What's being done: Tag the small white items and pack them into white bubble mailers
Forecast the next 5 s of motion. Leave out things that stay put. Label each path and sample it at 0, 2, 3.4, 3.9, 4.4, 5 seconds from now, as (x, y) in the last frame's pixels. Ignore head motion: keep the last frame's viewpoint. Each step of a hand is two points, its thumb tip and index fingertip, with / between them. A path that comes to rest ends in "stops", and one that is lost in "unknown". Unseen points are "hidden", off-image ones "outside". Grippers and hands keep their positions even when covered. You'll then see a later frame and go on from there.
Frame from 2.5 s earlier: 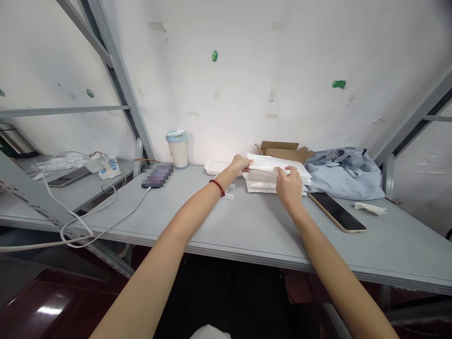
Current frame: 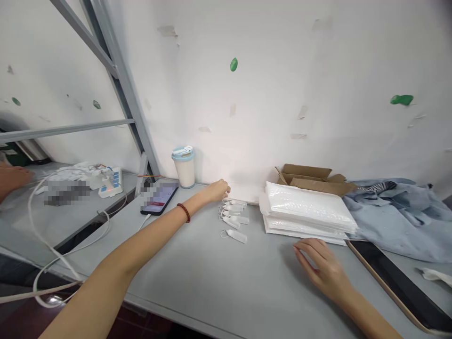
white bubble mailer: (239, 193) (274, 285) (297, 317) (304, 314) (314, 292) (307, 278)
left hand: (225, 194)/(226, 197) (244, 299)/(240, 309) (249, 284)/(252, 262) (259, 283)/(257, 260) (266, 284)/(263, 266) (223, 245)/(229, 242)
right hand: (298, 248)/(291, 250) (329, 245)/(312, 238) (263, 309)/(256, 267) (263, 314)/(261, 269) (261, 293)/(254, 244) (261, 274)/(258, 239)

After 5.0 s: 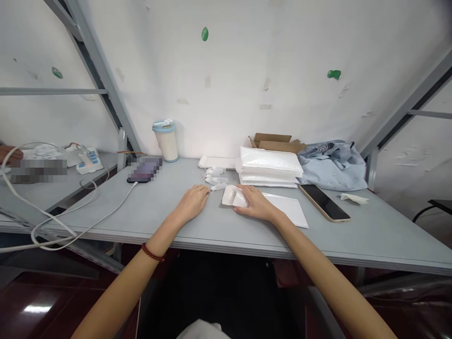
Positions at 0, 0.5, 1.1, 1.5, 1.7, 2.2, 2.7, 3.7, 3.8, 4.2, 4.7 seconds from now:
small white item with loop: (218, 187) (213, 190) (218, 196) (224, 198) hidden hidden hidden hidden hidden hidden hidden
small white item with loop: (213, 181) (213, 181) (213, 181) (213, 181) (213, 181) (213, 181) (213, 181) (216, 185) (218, 191) (225, 192) hidden
left hand: (206, 196)/(211, 195) (205, 190)/(205, 192) (214, 192)/(212, 193) (220, 202)/(224, 203) (226, 201)/(229, 204) (220, 192)/(223, 196) (202, 178)/(206, 172) (213, 181)/(211, 182) (219, 187)/(216, 188) (228, 192)/(226, 193) (230, 195)/(232, 198)
right hand: (235, 209)/(234, 188) (236, 208)/(235, 188) (234, 209)/(233, 190) (232, 210)/(231, 193) (232, 210)/(231, 193) (239, 213)/(234, 191) (245, 214)/(242, 186) (242, 207)/(240, 186) stops

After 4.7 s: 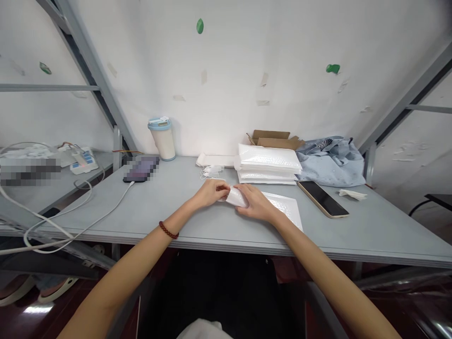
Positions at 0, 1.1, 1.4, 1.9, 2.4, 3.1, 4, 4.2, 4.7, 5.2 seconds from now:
white bubble mailer: (265, 205) (261, 203) (256, 196) (257, 195) (264, 195) (275, 181) (273, 193) stops
white bubble mailer: (216, 160) (216, 160) (216, 160) (216, 160) (216, 160) (216, 160) (216, 160) (218, 160) (212, 158) (190, 151)
left hand: (228, 193)/(231, 196) (223, 186)/(222, 183) (227, 195)/(223, 196) (230, 192)/(223, 200) (229, 199)/(233, 198) (243, 184)/(235, 191) (195, 162)/(199, 165) (201, 162)/(201, 167) (187, 159)/(190, 160) (161, 155)/(160, 151)
right hand: (239, 207)/(232, 190) (238, 205)/(232, 187) (237, 202)/(231, 185) (238, 197)/(229, 191) (239, 196)/(231, 190) (240, 188)/(247, 176) (249, 197)/(246, 196) (247, 198)/(245, 195) (243, 199)/(245, 195) (243, 194)/(246, 191)

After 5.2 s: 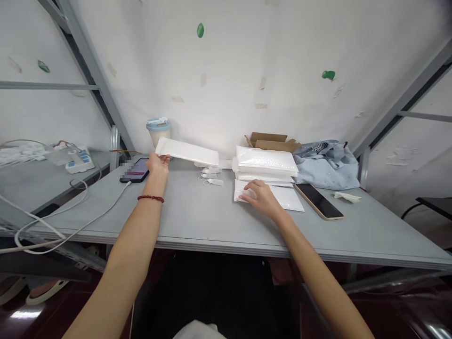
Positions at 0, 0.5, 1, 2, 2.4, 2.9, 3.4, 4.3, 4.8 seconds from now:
white bubble mailer: (188, 152) (205, 151) (208, 160) (210, 161) (211, 161) (205, 136) (218, 126) (255, 189) (261, 196)
left hand: (159, 155)/(158, 151) (174, 152)/(173, 150) (182, 160)/(183, 159) (184, 165)/(185, 163) (190, 163)/(189, 165) (174, 138)/(173, 140) (183, 141)/(180, 143) (225, 180)/(224, 178) (232, 188)/(232, 186)
right hand: (240, 195)/(243, 192) (243, 189)/(243, 187) (245, 189)/(244, 188) (240, 202)/(241, 194) (251, 201)/(242, 195) (253, 201)/(243, 196) (249, 187)/(248, 179) (236, 200)/(242, 174) (240, 204)/(240, 177)

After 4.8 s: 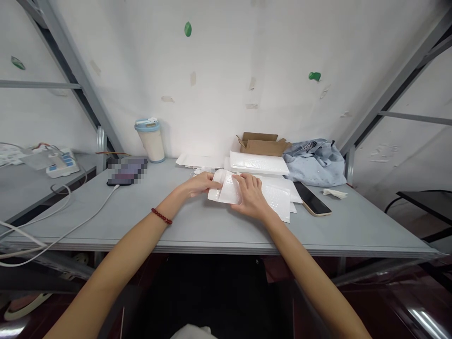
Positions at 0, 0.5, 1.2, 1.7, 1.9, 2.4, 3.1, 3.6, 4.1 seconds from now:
small white item with loop: (207, 182) (207, 182) (207, 182) (208, 184) (209, 183) (210, 172) (221, 181) (220, 176) hidden
left hand: (224, 188)/(224, 186) (207, 171)/(202, 176) (197, 168)/(194, 169) (216, 180)/(219, 179) (206, 181)/(207, 180) (207, 176)/(208, 176) (221, 182)/(221, 182) (221, 179)/(216, 173) (227, 189)/(223, 189)
right hand: (232, 204)/(232, 177) (235, 194)/(234, 178) (230, 195)/(232, 180) (230, 195)/(233, 180) (231, 194)/(234, 180) (232, 194)/(234, 181) (232, 195)/(234, 181) (232, 193)/(234, 180) (228, 198)/(229, 183)

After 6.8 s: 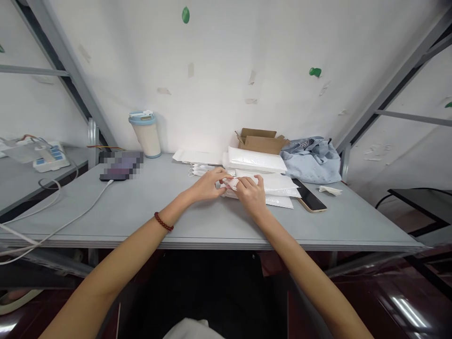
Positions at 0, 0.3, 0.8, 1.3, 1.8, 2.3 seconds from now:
white bubble mailer: (261, 183) (261, 174) (260, 182) (270, 182) (271, 182) (266, 179)
left hand: (229, 188)/(235, 182) (230, 174)/(230, 176) (232, 180)/(229, 185) (222, 173)/(223, 174) (188, 162)/(192, 162) (181, 153)/(183, 154)
right hand: (233, 183)/(234, 185) (237, 179)/(241, 169) (229, 185)/(236, 177) (237, 187)/(235, 176) (239, 186)/(238, 175) (242, 183)/(232, 177)

